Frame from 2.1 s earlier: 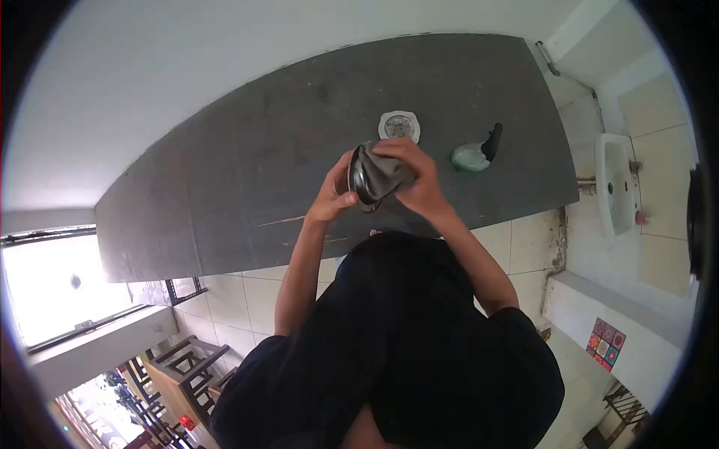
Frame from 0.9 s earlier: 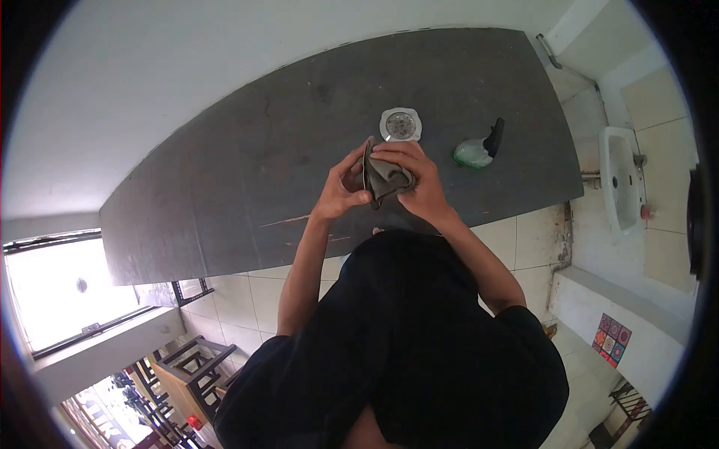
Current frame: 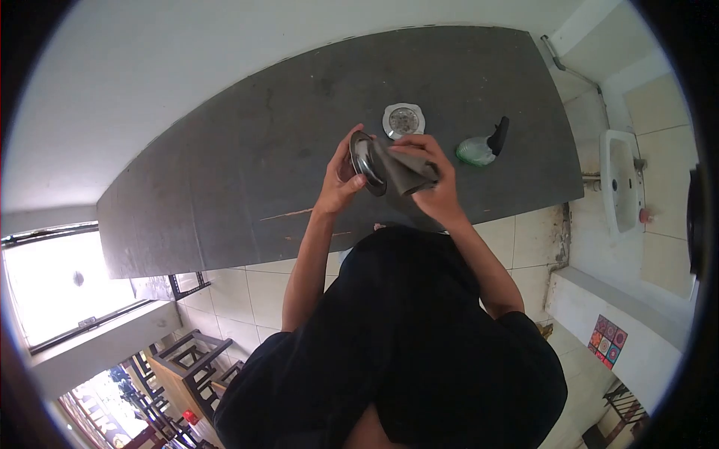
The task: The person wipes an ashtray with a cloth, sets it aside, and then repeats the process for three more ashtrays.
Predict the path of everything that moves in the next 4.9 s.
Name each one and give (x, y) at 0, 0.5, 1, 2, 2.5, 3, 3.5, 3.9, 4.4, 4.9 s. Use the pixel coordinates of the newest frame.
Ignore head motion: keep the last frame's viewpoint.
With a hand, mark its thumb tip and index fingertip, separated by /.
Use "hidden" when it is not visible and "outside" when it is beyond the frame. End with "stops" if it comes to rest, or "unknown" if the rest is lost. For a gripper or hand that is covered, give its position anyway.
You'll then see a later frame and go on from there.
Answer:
round metal ashtray: (366, 164) (367, 165) (379, 179) (383, 181) (379, 185) (383, 183) (384, 183) (381, 185) (384, 183) (377, 187)
dark gray cloth: (407, 171) (402, 185) (420, 186) (395, 203) (381, 181) (408, 199) (396, 183) (389, 175) (400, 213) (375, 182)
left hand: (366, 179)/(360, 127) (383, 189)/(362, 140) (390, 202)/(360, 161) (381, 204)/(366, 169) stops
right hand: (405, 178)/(395, 148) (405, 191)/(397, 178) (412, 167)/(409, 169) (404, 203)/(383, 192) (390, 179)/(371, 169) (408, 196)/(411, 189) (401, 188)/(402, 177) (394, 183)/(391, 168) (413, 214)/(392, 204) (385, 180)/(371, 167)

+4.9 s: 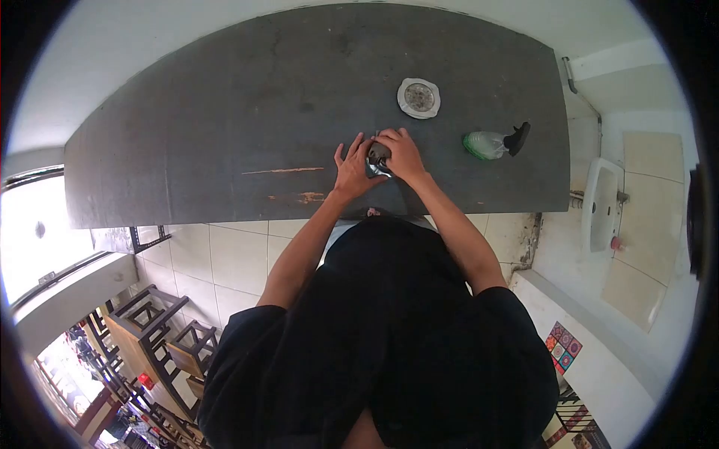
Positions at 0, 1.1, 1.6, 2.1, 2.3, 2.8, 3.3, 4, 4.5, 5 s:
round metal ashtray: (381, 158) (381, 158) (387, 151) (387, 157) (385, 157) (388, 156) (389, 155) (417, 143) stops
dark gray cloth: (380, 153) (385, 152) (382, 173) (416, 149) (392, 155) (391, 195) (386, 185) (444, 152) (427, 144) (432, 177)
left hand: (385, 179)/(372, 138) (380, 179)/(371, 139) (373, 178)/(369, 139) (378, 178)/(371, 140) (379, 179)/(371, 141) (377, 179)/(371, 141) (375, 178)/(372, 140) (397, 172)/(402, 147) stops
right hand: (391, 152)/(379, 136) (394, 158)/(385, 139) (390, 176)/(374, 164) (425, 159)/(412, 135) (403, 161)/(393, 139) (406, 199)/(388, 182) (396, 183)/(383, 173) (444, 154)/(448, 142) (436, 153)/(432, 132) (433, 182)/(428, 165)

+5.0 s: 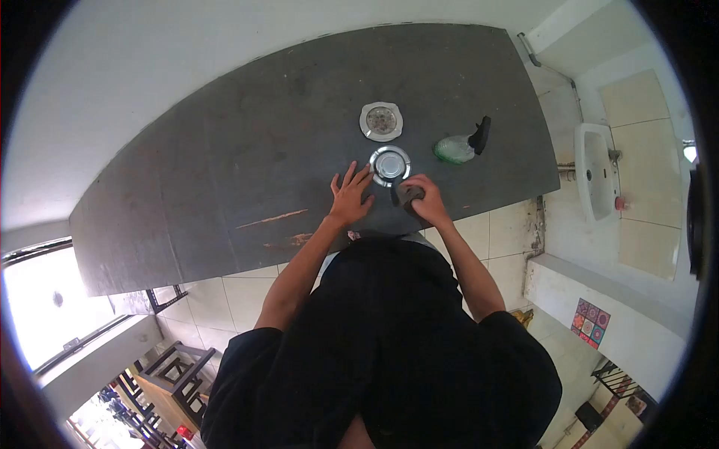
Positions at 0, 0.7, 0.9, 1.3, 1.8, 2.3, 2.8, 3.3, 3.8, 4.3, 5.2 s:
round metal ashtray: (390, 166) (394, 169) (392, 173) (375, 180) (347, 181) (344, 187) (345, 186) (339, 191) (344, 183) stops
dark gray cloth: (409, 195) (412, 202) (411, 202) (404, 202) (389, 200) (351, 152) (362, 177) (335, 180) (344, 209) (361, 185) (386, 210)
left hand: (371, 198)/(373, 171) (378, 167)/(364, 156) (372, 172)/(364, 161) (356, 186)/(355, 180) (336, 203)/(338, 197) (345, 207)/(327, 181) (350, 207)/(330, 179) (352, 209)/(320, 174) (347, 207)/(318, 175) (352, 209)/(323, 175) (304, 194)/(310, 188)
right hand: (411, 199)/(402, 184) (411, 183)/(419, 168) (410, 185)/(415, 171) (409, 182)/(401, 182) (386, 187)/(385, 186) (351, 160)/(351, 145) (372, 181)/(359, 167) (346, 177)/(333, 166) (357, 202)/(338, 204) (378, 190)/(355, 181) (385, 195)/(377, 177)

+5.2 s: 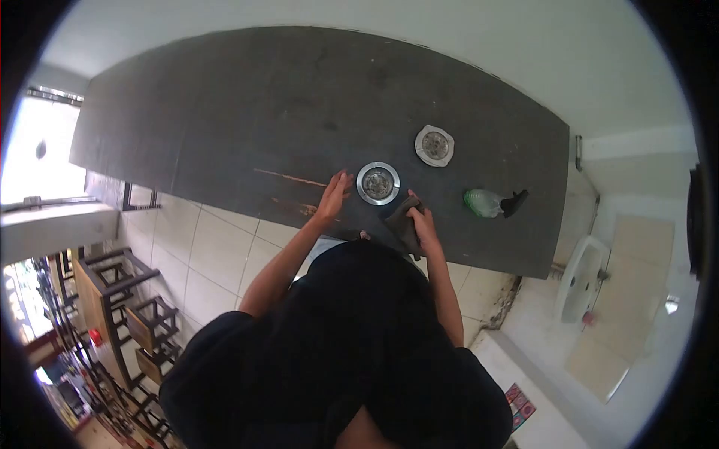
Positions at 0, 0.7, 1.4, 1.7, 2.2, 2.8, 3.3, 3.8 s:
round metal ashtray: (377, 183) (355, 168) (315, 147) stops
dark gray cloth: (402, 223) (378, 204) (373, 176) (437, 194) (424, 183) (406, 211) (377, 230) (398, 185)
square metal ashtray: (435, 146) (435, 146) (435, 146) (435, 146) (435, 146) (391, 178) (363, 194) (362, 195)
left hand: (341, 172)/(345, 170) (327, 167)/(328, 163) (290, 145)/(286, 138) (377, 135)/(377, 127) (433, 127)/(426, 121) (373, 164)/(368, 155) (352, 180)/(347, 170) (351, 211)/(349, 175)
right hand: (409, 211)/(408, 192) (382, 190)/(378, 171) (370, 165)/(370, 149) (448, 180)/(454, 170) (437, 170)/(442, 164) (413, 197)/(410, 198) (377, 215)/(376, 214) (397, 192)/(403, 180)

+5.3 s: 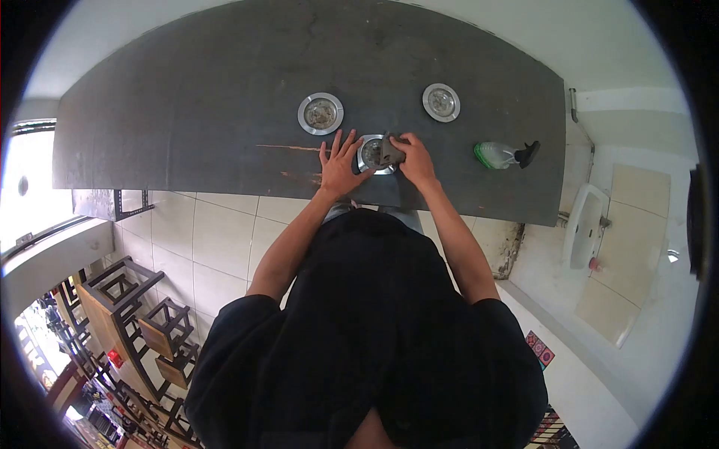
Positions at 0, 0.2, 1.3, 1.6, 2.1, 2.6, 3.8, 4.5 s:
dark gray cloth: (391, 153) (392, 180) (362, 154) (365, 171) (380, 180) (398, 167) (364, 150) (398, 148)
left hand: (371, 172)/(362, 139) (372, 173)/(361, 138) (368, 175)/(358, 141) (357, 172)/(356, 139) (364, 175)/(362, 136) (374, 175)/(364, 136) (374, 175)/(359, 132) (379, 173)/(374, 131)
right hand: (403, 162)/(391, 139) (403, 185)/(390, 163) (375, 159)/(363, 141) (379, 174)/(363, 163) (395, 185)/(375, 170) (409, 174)/(398, 151) (379, 151)/(364, 138) (406, 152)/(393, 137)

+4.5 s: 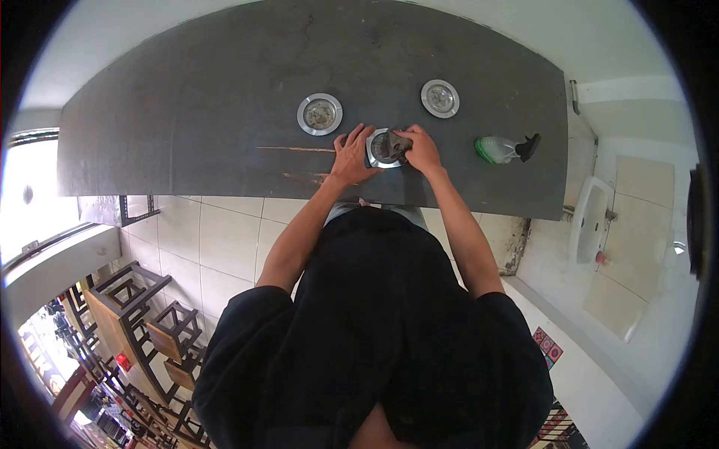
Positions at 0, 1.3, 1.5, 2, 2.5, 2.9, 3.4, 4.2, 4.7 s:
dark gray cloth: (398, 146) (372, 145) (374, 164) (416, 151) (402, 173) (420, 165) (415, 166) (412, 170) (382, 149)
left hand: (380, 172)/(373, 129) (379, 170)/(363, 121) (372, 162)/(364, 122) (378, 169)/(371, 127) (377, 170)/(372, 127) (379, 148)/(355, 118) (362, 130)/(360, 133) (356, 146)/(352, 143) (366, 166)/(369, 140)
right hand: (406, 150)/(392, 135) (385, 147)/(373, 131) (386, 169)/(369, 151) (424, 157)/(412, 137) (407, 179)/(401, 158) (421, 147)/(419, 148) (412, 149)/(413, 147) (411, 155)/(407, 152) (388, 159)/(385, 135)

